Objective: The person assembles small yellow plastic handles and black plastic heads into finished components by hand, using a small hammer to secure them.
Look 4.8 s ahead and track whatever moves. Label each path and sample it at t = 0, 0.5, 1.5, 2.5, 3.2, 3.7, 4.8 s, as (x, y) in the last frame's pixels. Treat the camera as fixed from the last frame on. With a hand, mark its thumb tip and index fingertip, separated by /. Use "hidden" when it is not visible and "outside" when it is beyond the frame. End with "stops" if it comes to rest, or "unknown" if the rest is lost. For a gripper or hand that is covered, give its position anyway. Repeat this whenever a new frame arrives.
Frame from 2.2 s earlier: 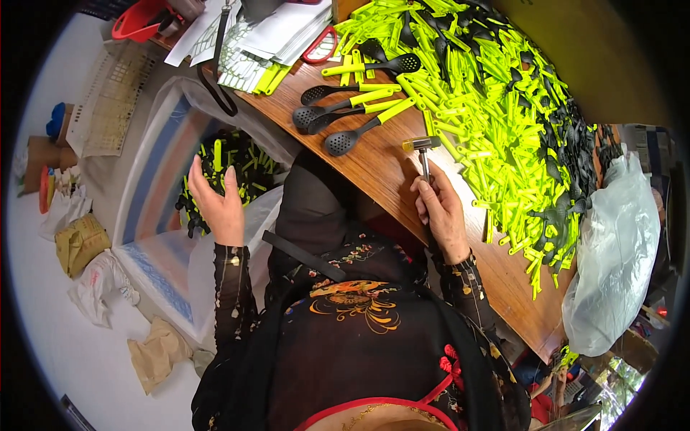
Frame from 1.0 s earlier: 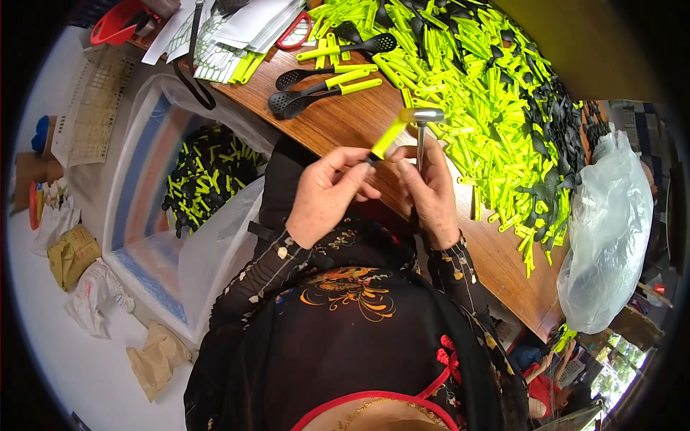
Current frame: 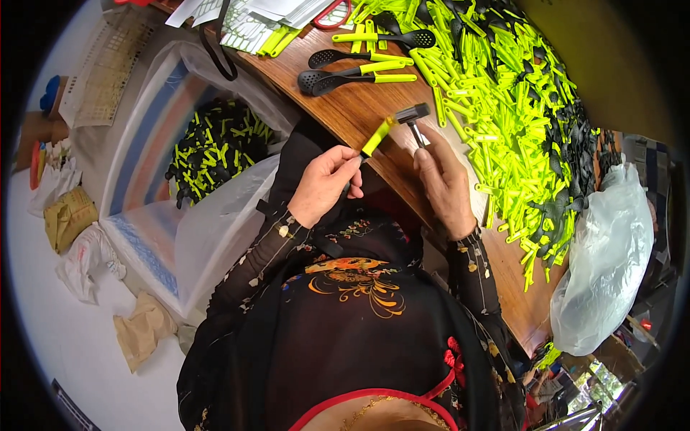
small hammer: (419, 140) (427, 129) (442, 120) (456, 106) (454, 130) (417, 125) (422, 129)
black slotted spoon with yellow handle: (363, 80) (363, 80) (379, 126) (373, 126) (383, 149) (349, 165) (355, 158)
left hand: (356, 157)/(360, 163) (348, 163)/(351, 158) (367, 142)/(379, 129) (366, 132)/(371, 119) (390, 152)/(390, 134) (350, 172)/(355, 174) (346, 170)/(349, 156)
right hand: (412, 157)/(414, 127) (406, 133)/(399, 118) (438, 134)/(438, 111) (450, 119)/(453, 94) (431, 131)/(426, 120) (409, 145)/(405, 121) (398, 144)/(408, 117)

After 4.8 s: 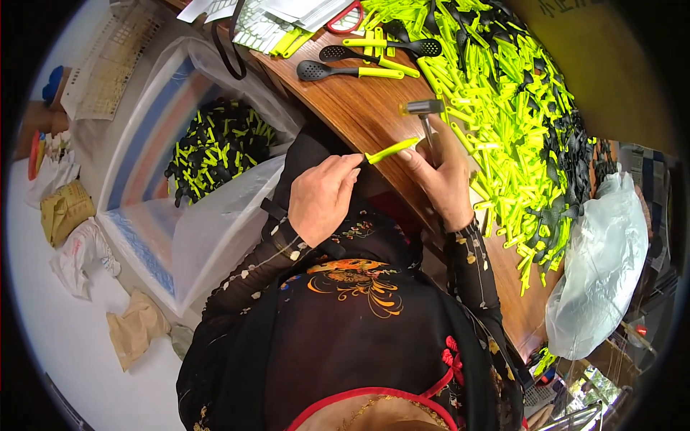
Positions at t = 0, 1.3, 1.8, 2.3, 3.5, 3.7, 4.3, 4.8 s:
small hammer: (429, 136) (403, 111) (402, 149) (394, 138) (419, 78) (418, 69) (413, 128) (389, 141)
black slotted spoon with yellow handle: (350, 71) (359, 114) (355, 154) (354, 149) (260, 139) hidden hidden hidden
black slotted spoon with yellow handle: (371, 58) (371, 58) (371, 58) (371, 58) (371, 58) (373, 58) (364, 134) (358, 138)
left hand: (354, 172)/(358, 158) (353, 128)/(358, 109) (355, 156)/(357, 156) (355, 154)/(357, 156) (272, 144)/(265, 137) (259, 141)/(244, 120) (350, 149)/(359, 135) (351, 153)/(356, 144)
right hand: (406, 149)/(417, 124) (407, 119)/(406, 111) (404, 163)/(393, 132) (402, 157)/(387, 128) (409, 85)/(411, 73) (411, 77)/(415, 66) (416, 141)/(410, 113) (404, 155)/(391, 125)

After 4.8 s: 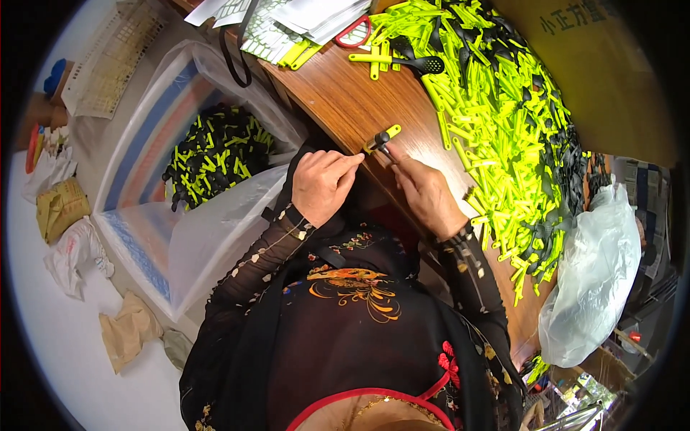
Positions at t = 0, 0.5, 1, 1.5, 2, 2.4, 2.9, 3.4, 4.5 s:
small hammer: (391, 157) (424, 138) (525, 176) (476, 105) (477, 90) (498, 169) (484, 181) (455, 166) (467, 140)
black slotted spoon with yellow handle: (362, 154) (361, 150) (438, 163) (304, 117) hidden hidden hidden hidden hidden
black slotted spoon with yellow handle: (398, 60) (398, 60) (398, 60) (398, 60) (415, 69) (419, 127) (400, 135) (353, 160) (367, 161)
left hand: (354, 168)/(359, 159) (355, 160)/(355, 154) (421, 173)/(425, 153) (307, 125)/(304, 121) (383, 105)/(377, 85) (412, 107)/(420, 102) (410, 143)/(420, 134) (353, 161)/(351, 171) (361, 171)/(369, 163)
right hand: (406, 171)/(395, 142) (418, 160)/(416, 126) (482, 151)/(478, 136) (433, 105)/(435, 92) (441, 99)/(447, 94) (447, 162)/(439, 155) (432, 165)/(430, 161) (432, 164)/(432, 150) (425, 140)/(432, 121)

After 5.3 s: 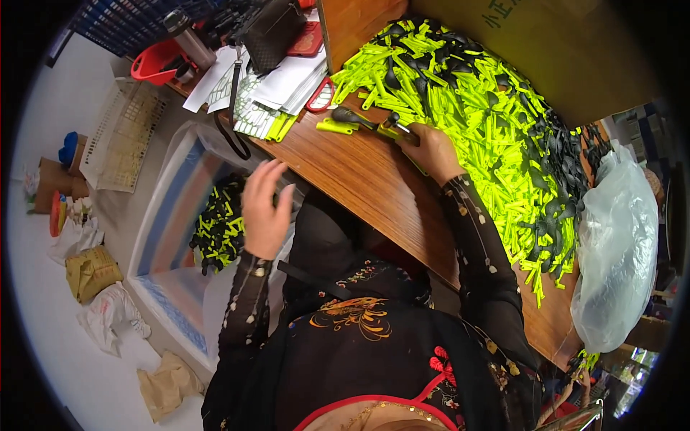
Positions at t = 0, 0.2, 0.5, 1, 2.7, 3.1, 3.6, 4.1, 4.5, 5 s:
small hammer: (404, 130) (400, 172) (378, 179) (361, 202) (550, 270) stops
black slotted spoon with yellow handle: (373, 126) (357, 180) (343, 213) (345, 208) hidden hidden hidden hidden hidden hidden
black slotted spoon head: hidden hidden hidden hidden (530, 222) (511, 200) (506, 202) (503, 206) (501, 212) (501, 219)
yellow plastic handle: hidden hidden hidden hidden hidden hidden (545, 189) (551, 206) (553, 203) (528, 211)
black slotted spoon head: hidden hidden hidden hidden (546, 221) (540, 215) (543, 242) stops
left hand: (288, 189)/(279, 165) (341, 188)/(337, 163) (341, 216)/(342, 219) (343, 212)/(347, 212) (502, 223)/(517, 212) (524, 182)/(522, 191) (522, 193)/(521, 192) (515, 203)/(518, 199) (510, 220)/(513, 213) (508, 227)/(495, 234)
right hand: (402, 144)/(410, 136) (398, 178)/(398, 163) (378, 193)/(370, 172) (381, 202)/(369, 178) (530, 244)/(537, 241) (532, 218)/(534, 211) (541, 197)/(539, 193) (543, 199)/(541, 186) (546, 202)/(543, 192) (526, 207)/(520, 201)

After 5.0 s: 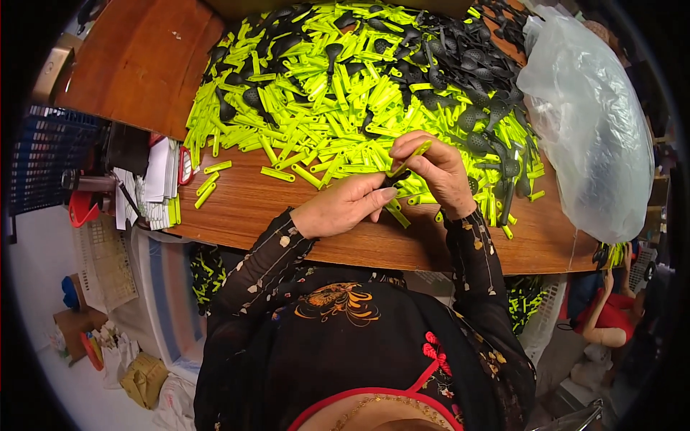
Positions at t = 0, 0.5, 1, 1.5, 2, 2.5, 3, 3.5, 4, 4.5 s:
black slotted spoon head: (384, 185) (383, 171) (379, 169) (367, 173) (358, 191) (357, 180) (362, 200) (337, 203) (322, 205) (311, 212)
yellow plastic handle: (412, 158) (415, 148) (409, 149) (393, 152) (385, 148) (381, 154) (399, 207) (399, 191) hidden hidden
left hand: (394, 192)/(388, 204) (388, 178)/(380, 197) (384, 177)/(374, 193) (369, 176)/(373, 163) (366, 179)/(368, 185) (363, 183)/(362, 176) (349, 198)/(359, 184) (354, 201)/(367, 182) (324, 184)/(330, 179) (309, 189)/(316, 179)
right hand: (406, 156)/(395, 153) (409, 148)/(404, 142) (405, 146)/(400, 143) (393, 147)/(384, 146) (382, 143)/(376, 142) (372, 162)/(371, 145) (391, 220)/(395, 212) (386, 212)/(394, 197) (385, 145)/(383, 137) (370, 168)/(366, 161)

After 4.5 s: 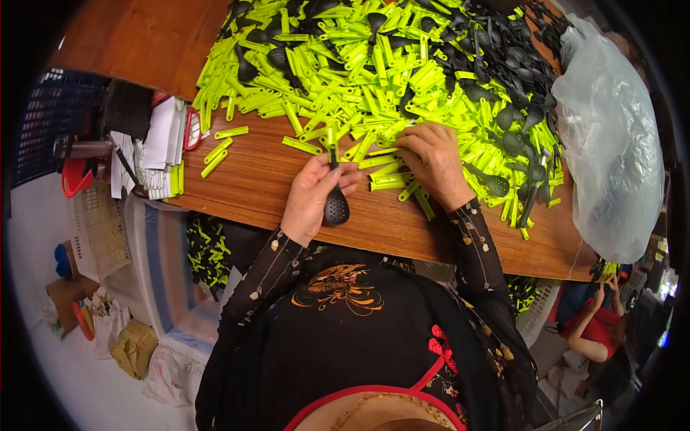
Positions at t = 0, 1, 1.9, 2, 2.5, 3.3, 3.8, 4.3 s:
black slotted spoon head: (335, 192) (355, 214) hidden hidden hidden hidden (240, 170) (221, 171)
yellow plastic handle: (388, 151) (383, 164) (385, 154) (384, 155) (375, 159) (292, 156) (267, 149) (259, 144)
black slotted spoon head: (375, 25) (375, 25) (375, 25) (375, 25) (375, 25) (374, 23) (395, 48) (352, 133)
left hand: (336, 166)/(343, 156) (365, 183)/(372, 170) (374, 178)/(380, 175) (374, 176)/(381, 171) (359, 174)/(362, 163) (283, 174)/(288, 172) (259, 161)/(254, 150) (356, 163)/(366, 160)
right hand: (403, 151)/(401, 144) (394, 162)/(388, 144) (392, 156)/(389, 129) (392, 151)/(391, 117) (376, 144)/(363, 142) (388, 41)/(375, 30) (397, 55)/(396, 49) (380, 136)/(367, 126)

